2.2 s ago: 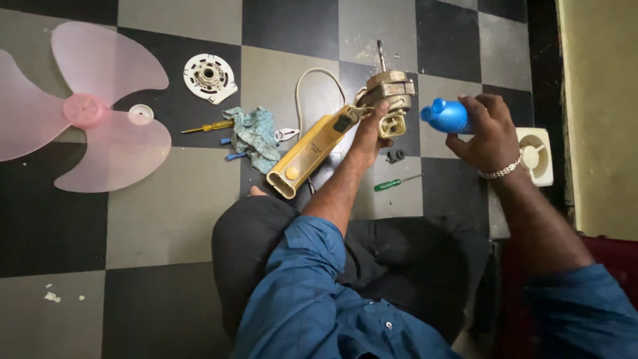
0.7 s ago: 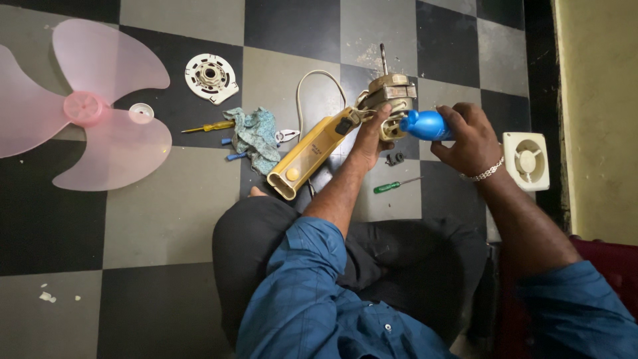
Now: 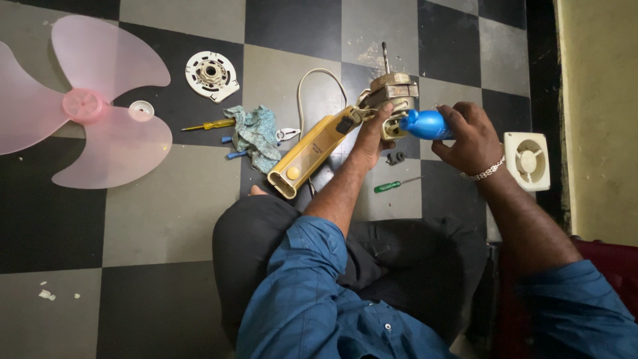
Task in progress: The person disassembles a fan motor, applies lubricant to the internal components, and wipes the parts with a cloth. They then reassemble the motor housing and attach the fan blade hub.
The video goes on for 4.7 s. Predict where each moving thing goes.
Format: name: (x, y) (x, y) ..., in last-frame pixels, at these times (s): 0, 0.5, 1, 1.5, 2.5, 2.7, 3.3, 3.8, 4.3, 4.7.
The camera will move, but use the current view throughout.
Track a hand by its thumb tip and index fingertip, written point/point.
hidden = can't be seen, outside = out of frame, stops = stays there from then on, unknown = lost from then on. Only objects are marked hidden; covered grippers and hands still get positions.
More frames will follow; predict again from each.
blue oil bottle: (433, 125) (431, 126) (430, 126) (423, 133) (397, 142) (401, 143) (400, 139) (400, 139) (420, 122) (393, 24)
left hand: (387, 110)/(396, 112) (388, 110)/(395, 112) (387, 110)/(395, 112) (385, 109)/(393, 111) (373, 109)/(381, 112) (374, 109)/(381, 112) (373, 107)/(380, 109) (372, 109)/(379, 113) (376, 107)/(385, 110) (379, 104)/(386, 105)
right hand: (436, 144)/(439, 109) (435, 145)/(438, 109) (435, 145)/(437, 109) (418, 150)/(433, 120) (402, 138)/(426, 127) (409, 136)/(425, 122) (401, 145)/(420, 131) (405, 140)/(436, 130) (437, 107)/(448, 111) (433, 4)/outside

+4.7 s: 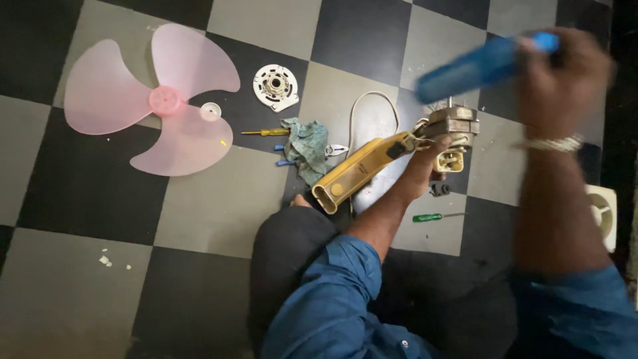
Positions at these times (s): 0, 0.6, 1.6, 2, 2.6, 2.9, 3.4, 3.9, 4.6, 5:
blue oil bottle: (478, 68) (326, 88) stops
grey gearbox cover plate: (440, 189) (440, 189) (440, 189) (456, 190) (483, 176) (530, 168) (516, 176) (507, 165) (474, 166) (476, 167)
right hand: (527, 53)/(533, 46) (330, 73)/(343, 66) (497, 193)/(496, 193) (431, 197)/(452, 186) (482, 174)/(471, 174) (537, 171)/(509, 170) (508, 183)/(502, 161) (470, 171)/(486, 151) (447, 180)/(472, 156) (456, 182)/(472, 162)

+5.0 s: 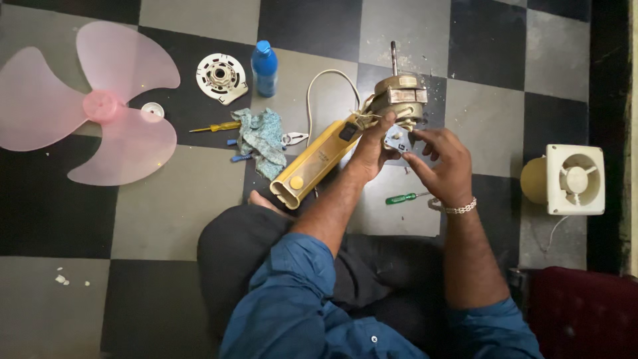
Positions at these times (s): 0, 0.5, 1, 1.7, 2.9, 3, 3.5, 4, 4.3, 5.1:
fan motor with yellow stand arm: (398, 100) (400, 102) (397, 109) (396, 104) (396, 100) (397, 99) (401, 98) (399, 90) (396, 83) (400, 83)
grey gearbox cover plate: (398, 139) (401, 138) (400, 142) (402, 141) (410, 124) (409, 126) (413, 131) hidden hidden hidden
small screw: (407, 170) (407, 170) (407, 170) (407, 170) hidden hidden (423, 167) hidden hidden hidden
left hand: (390, 117)/(401, 117) (390, 118)/(402, 118) (393, 134)/(402, 123) (388, 126)/(395, 121) (408, 173)/(405, 170) (409, 177)/(403, 174) (424, 174)/(419, 166) (409, 120)/(411, 107) (430, 110)/(431, 93) (419, 102)/(420, 90)
right hand: (404, 155)/(417, 132) (407, 151)/(415, 136) (436, 138)/(433, 134) (421, 129)/(419, 120) (413, 103)/(415, 76) (415, 102)/(418, 74) (419, 100)/(420, 74) (419, 100)/(419, 74) (418, 102)/(419, 75) (416, 109)/(421, 93)

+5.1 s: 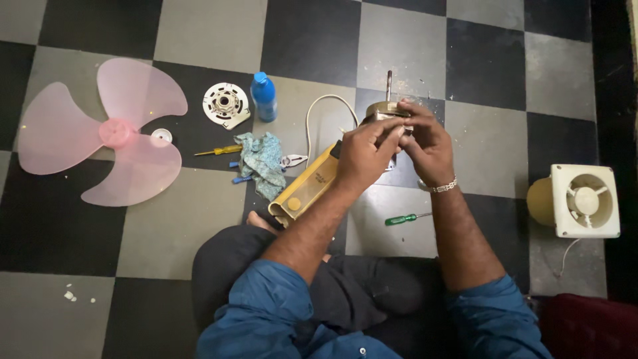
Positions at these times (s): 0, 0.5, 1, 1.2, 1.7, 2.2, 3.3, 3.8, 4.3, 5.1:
fan motor with yellow stand arm: (385, 113) (383, 114) (384, 114) (384, 115) (381, 115) (381, 116) (386, 129) (388, 126) stops
small screw: hidden (405, 131) (405, 134) (405, 132) (403, 133) hidden (410, 133) (406, 155) stops
left hand: (401, 131)/(402, 120) (402, 134)/(401, 120) (402, 137)/(399, 124) (403, 139)/(398, 127) (397, 138)/(395, 127) (400, 141)/(400, 128) (384, 149)/(388, 148) stops
right hand: (401, 137)/(406, 122) (398, 137)/(405, 131) (402, 139)/(404, 131) (402, 137)/(404, 129) (401, 141)/(401, 127) (403, 143)/(400, 132) (414, 134)/(408, 127) (409, 159)/(408, 152) (402, 154)/(403, 149) (404, 155)/(405, 151)

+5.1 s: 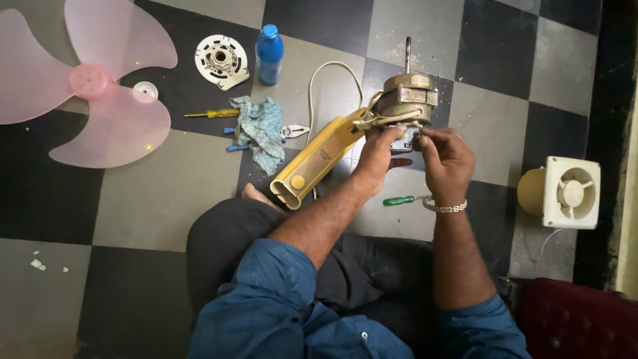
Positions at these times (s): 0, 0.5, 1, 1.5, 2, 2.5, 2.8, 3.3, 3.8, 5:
green-handled screwdriver: (408, 199) (408, 199) (408, 199) (408, 199) (408, 199) (408, 199) (410, 190) (540, 144) (498, 130) hidden
right hand: (422, 138)/(423, 134) (413, 138)/(419, 133) (417, 139)/(420, 133) (416, 143)/(421, 131) (413, 139)/(423, 136) (406, 201)/(412, 186) (411, 183)/(411, 177) (537, 142)/(627, 127) (502, 125)/(563, 108) (572, 81)/(568, 81)

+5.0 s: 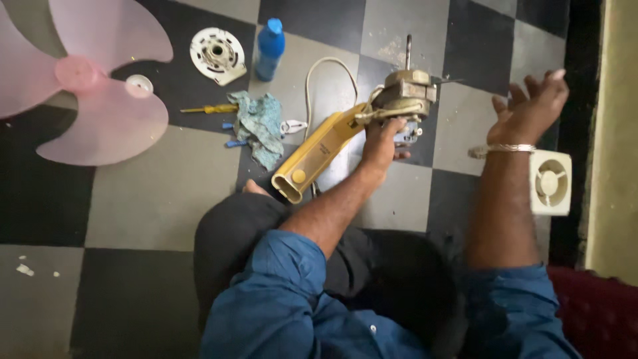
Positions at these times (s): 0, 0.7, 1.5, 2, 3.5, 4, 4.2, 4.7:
fan motor with yellow stand arm: (405, 98) (399, 98) (400, 103) (394, 106) (406, 100) stops
grey gearbox cover plate: (407, 134) (399, 136) (399, 138) (395, 139) (404, 135) stops
green-handled screwdriver: hidden (518, 100) (518, 100) (518, 100) (497, 135) (490, 129) (487, 129) (481, 129)
left hand: (402, 123)/(399, 115) (394, 123)/(394, 116) (392, 127)/(398, 123) (388, 127)/(397, 122) (398, 125)/(399, 119) stops
right hand: (559, 73)/(554, 74) (542, 126)/(526, 125) (579, 139)/(553, 130) (508, 124)/(532, 108) (522, 126)/(536, 115) (511, 120)/(528, 106) (507, 119)/(522, 108) (486, 113)/(516, 98)

